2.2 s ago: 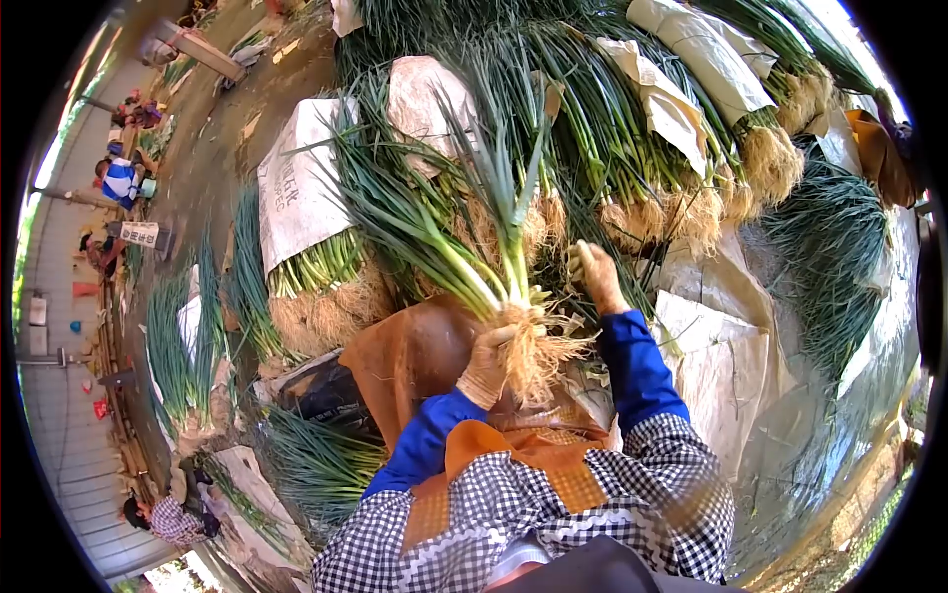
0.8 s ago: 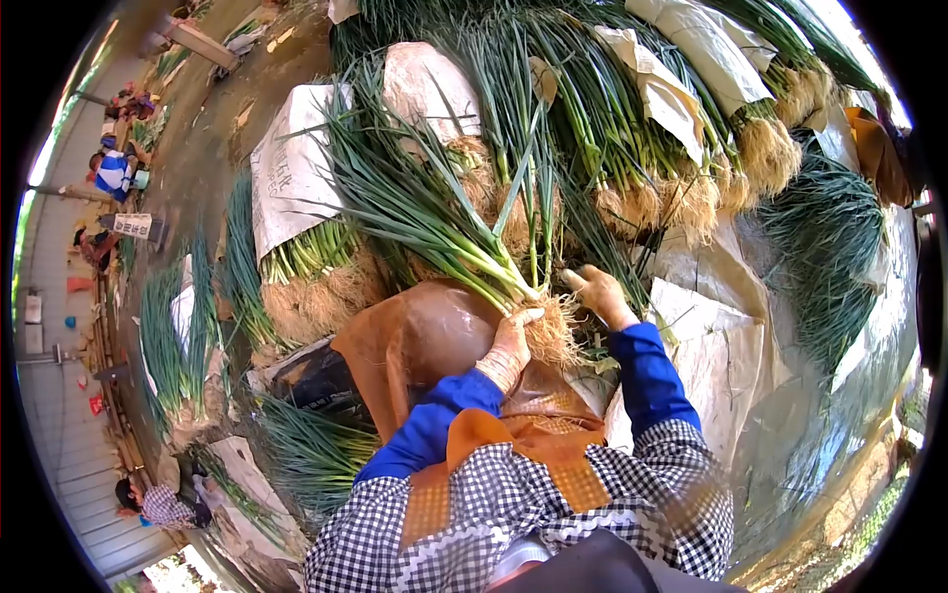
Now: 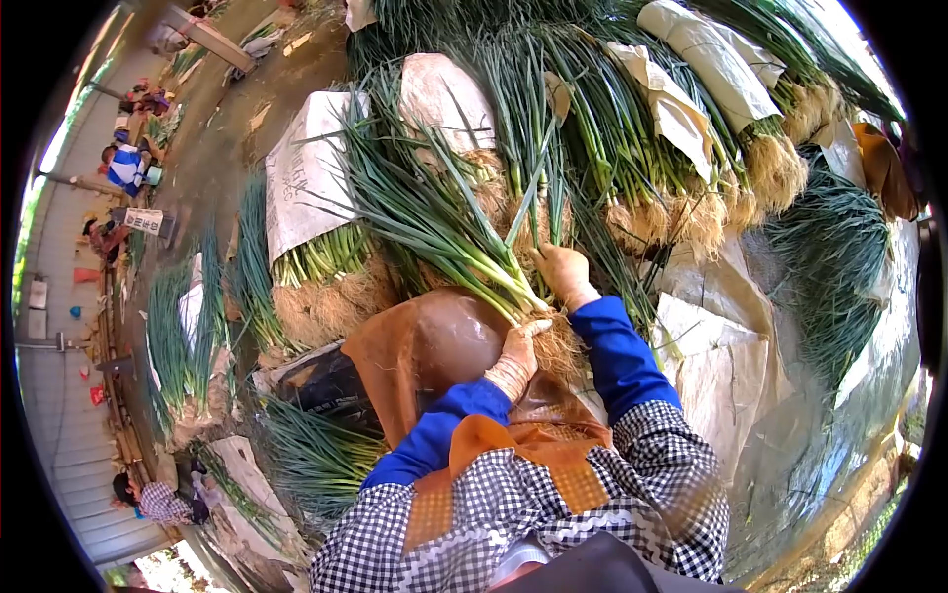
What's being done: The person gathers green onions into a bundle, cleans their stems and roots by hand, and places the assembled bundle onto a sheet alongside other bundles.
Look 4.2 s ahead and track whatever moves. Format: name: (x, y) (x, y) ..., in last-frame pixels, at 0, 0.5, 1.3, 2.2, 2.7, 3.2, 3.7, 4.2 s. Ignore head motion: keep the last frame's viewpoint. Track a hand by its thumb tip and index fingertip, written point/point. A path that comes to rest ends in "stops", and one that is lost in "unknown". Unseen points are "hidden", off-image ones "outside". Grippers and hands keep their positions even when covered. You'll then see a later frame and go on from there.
bunch of green onions with roots: (467, 255) (472, 256) (425, 258) (418, 304) (181, 421) (279, 490) (337, 472) (324, 456)
left hand: (545, 323)/(546, 308) (536, 318)/(543, 300) (478, 312)/(495, 291) (444, 360)/(465, 339) (195, 464)/(189, 430) (311, 470)/(304, 452) (389, 478)/(381, 457) (358, 454)/(344, 445)
right hand: (532, 257)/(548, 261) (589, 283)/(585, 294) (544, 197)/(542, 201) (540, 327)/(538, 342) (584, 307)/(590, 319) (603, 324)/(613, 330) (607, 327)/(616, 332) (593, 321)/(603, 329)

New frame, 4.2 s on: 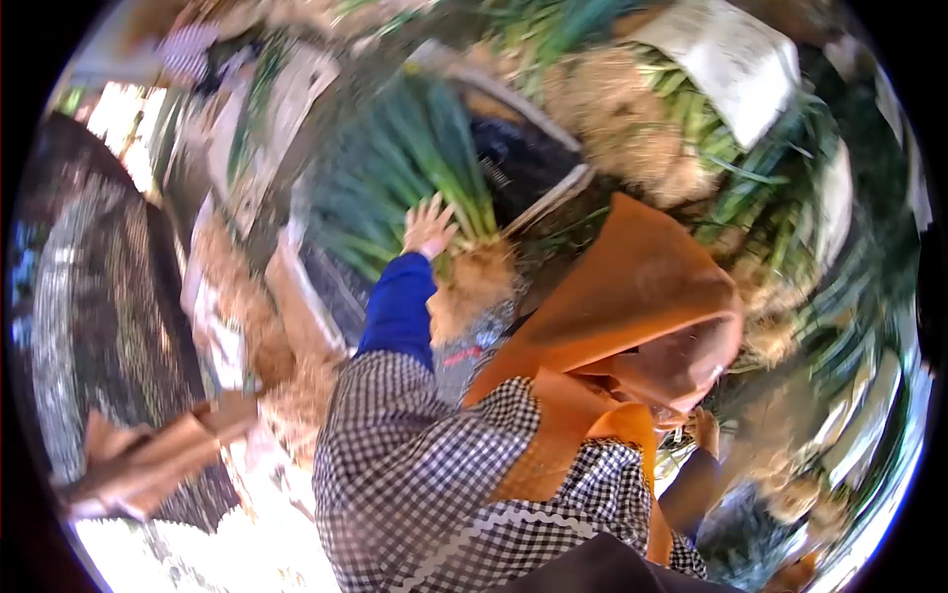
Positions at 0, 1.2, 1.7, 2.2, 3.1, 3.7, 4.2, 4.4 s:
bunch of green onions with roots: hidden (777, 366) (775, 366) (768, 366) (777, 366) (777, 366) (777, 343) (781, 354)
left hand: (455, 226)/(453, 203) (731, 380)/(727, 381) (721, 387)/(724, 370) (715, 385)/(718, 376) (721, 395)/(719, 390) (733, 405)/(728, 406) (730, 376)/(732, 369) (733, 387)/(736, 381)
right hand: (698, 408)/(691, 417) (741, 401)/(728, 410) (750, 379)/(738, 389) (741, 395)/(733, 396) (740, 404)/(733, 418) (765, 367)/(754, 359) (745, 443)/(735, 442) (740, 414)/(729, 416)

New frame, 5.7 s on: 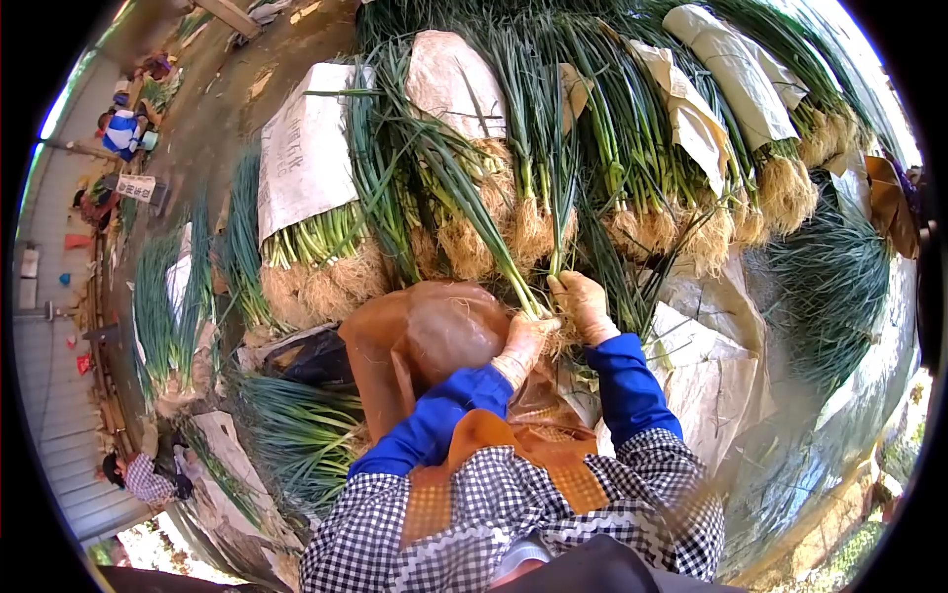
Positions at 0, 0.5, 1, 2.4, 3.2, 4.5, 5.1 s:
bunch of green onions with roots: (486, 237) (484, 239) (482, 240) (436, 211) (479, 246) (483, 241) (506, 241)
left hand: (559, 322)/(552, 315) (548, 318)/(544, 307) (534, 306)/(538, 300) (494, 265)/(496, 263) (550, 314)/(546, 310) (547, 310)/(544, 304) (546, 308)/(545, 300)
right hand: (552, 284)/(562, 292) (575, 281)/(572, 289) (546, 289)/(552, 294) (540, 191)/(555, 192) (566, 308)/(583, 323) (542, 259)/(563, 266) (596, 299)/(595, 313)

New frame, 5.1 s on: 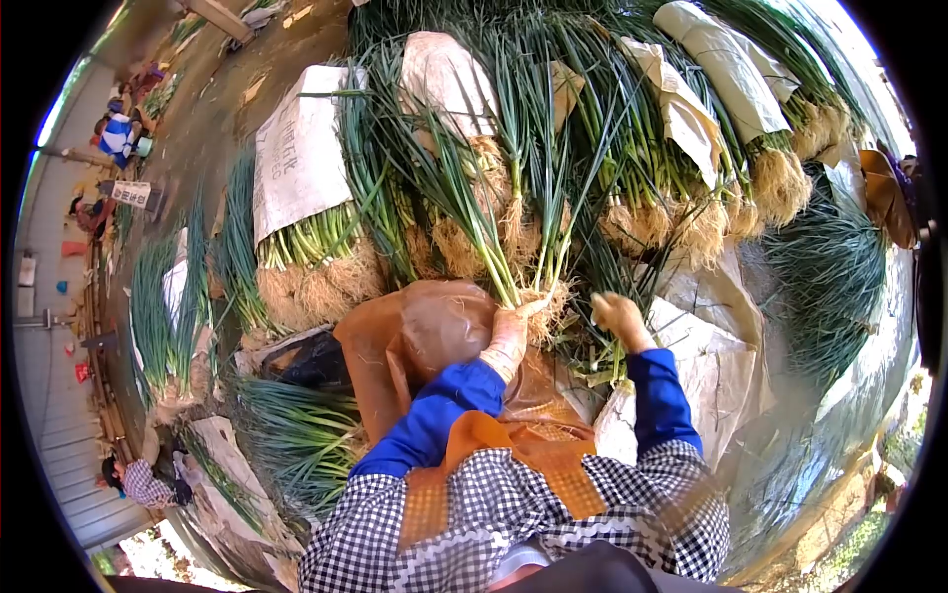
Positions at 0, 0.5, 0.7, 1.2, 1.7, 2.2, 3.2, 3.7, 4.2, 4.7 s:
bunch of green onions with roots: (501, 237) (499, 239) (494, 230) (495, 239) (496, 232) (494, 238) (488, 227) (386, 229) (457, 259) (461, 252)
left hand: (542, 303)/(541, 295) (532, 301)/(533, 298) (519, 290)/(525, 288) (529, 296)/(532, 291) (515, 291)/(534, 291) (518, 301)/(527, 291) (503, 290)/(521, 283) (379, 282)/(415, 258) (537, 317)/(541, 311) (532, 310)/(534, 302)
right hand: (592, 293)/(592, 307) (584, 277)/(579, 292) (617, 284)/(627, 299) (548, 282)/(556, 295) (555, 244)/(531, 250) (548, 252)/(540, 271) (555, 282)/(552, 268) (530, 203)/(542, 213) (529, 269)/(528, 280) (581, 294)/(600, 305)

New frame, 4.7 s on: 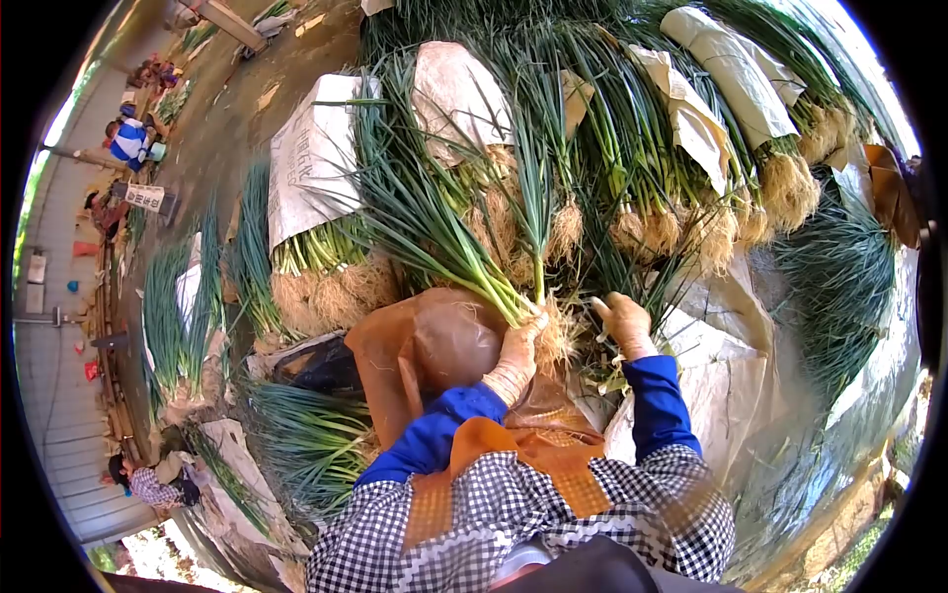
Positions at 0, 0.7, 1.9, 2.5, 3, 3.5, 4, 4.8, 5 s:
bunch of green onions with roots: (474, 259) (479, 256) (475, 258) (472, 253) (473, 260) (437, 240) (470, 258) (471, 263) (478, 261)
left hand: (544, 317)/(546, 309) (548, 320)/(547, 309) (546, 319)/(543, 306) (519, 320)/(532, 309) (521, 311)/(526, 303) (457, 310)/(475, 296) (542, 318)/(543, 307) stops
right hand: (593, 302)/(611, 312) (598, 296)/(609, 306) (549, 297)/(543, 302) (549, 240)/(533, 244) (609, 315)/(617, 324) (558, 190)/(568, 183) (562, 255)/(552, 262) (604, 318)/(608, 330) (576, 273)/(572, 285)

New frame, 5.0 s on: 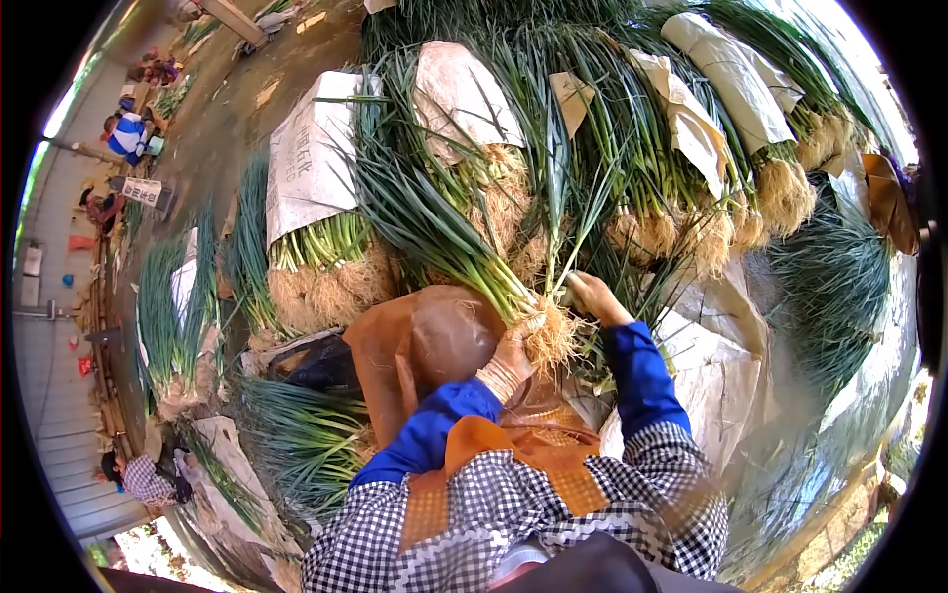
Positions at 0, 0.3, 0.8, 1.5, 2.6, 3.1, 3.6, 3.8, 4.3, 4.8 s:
bunch of green onions with roots: (477, 259) (476, 262) (480, 260) (479, 265) (484, 248) (489, 255) (488, 258) (487, 260) (483, 260) (458, 253)
left hand: (537, 321)/(544, 308) (533, 321)/(541, 308) (528, 316)/(540, 304) (542, 313)/(542, 299) (517, 299)/(532, 289) (527, 317)/(536, 306) (527, 322)/(537, 310) (517, 322)/(529, 305) (528, 320)/(538, 307) (462, 370)/(495, 304)
right hand: (574, 273)/(570, 285) (554, 253)/(536, 263) (593, 288)/(584, 277) (576, 358)/(587, 356) (624, 347)/(632, 350) (563, 306)/(568, 323) (543, 302)/(539, 315) (550, 315)/(550, 333) (575, 365)/(570, 358) (585, 229)/(578, 208)

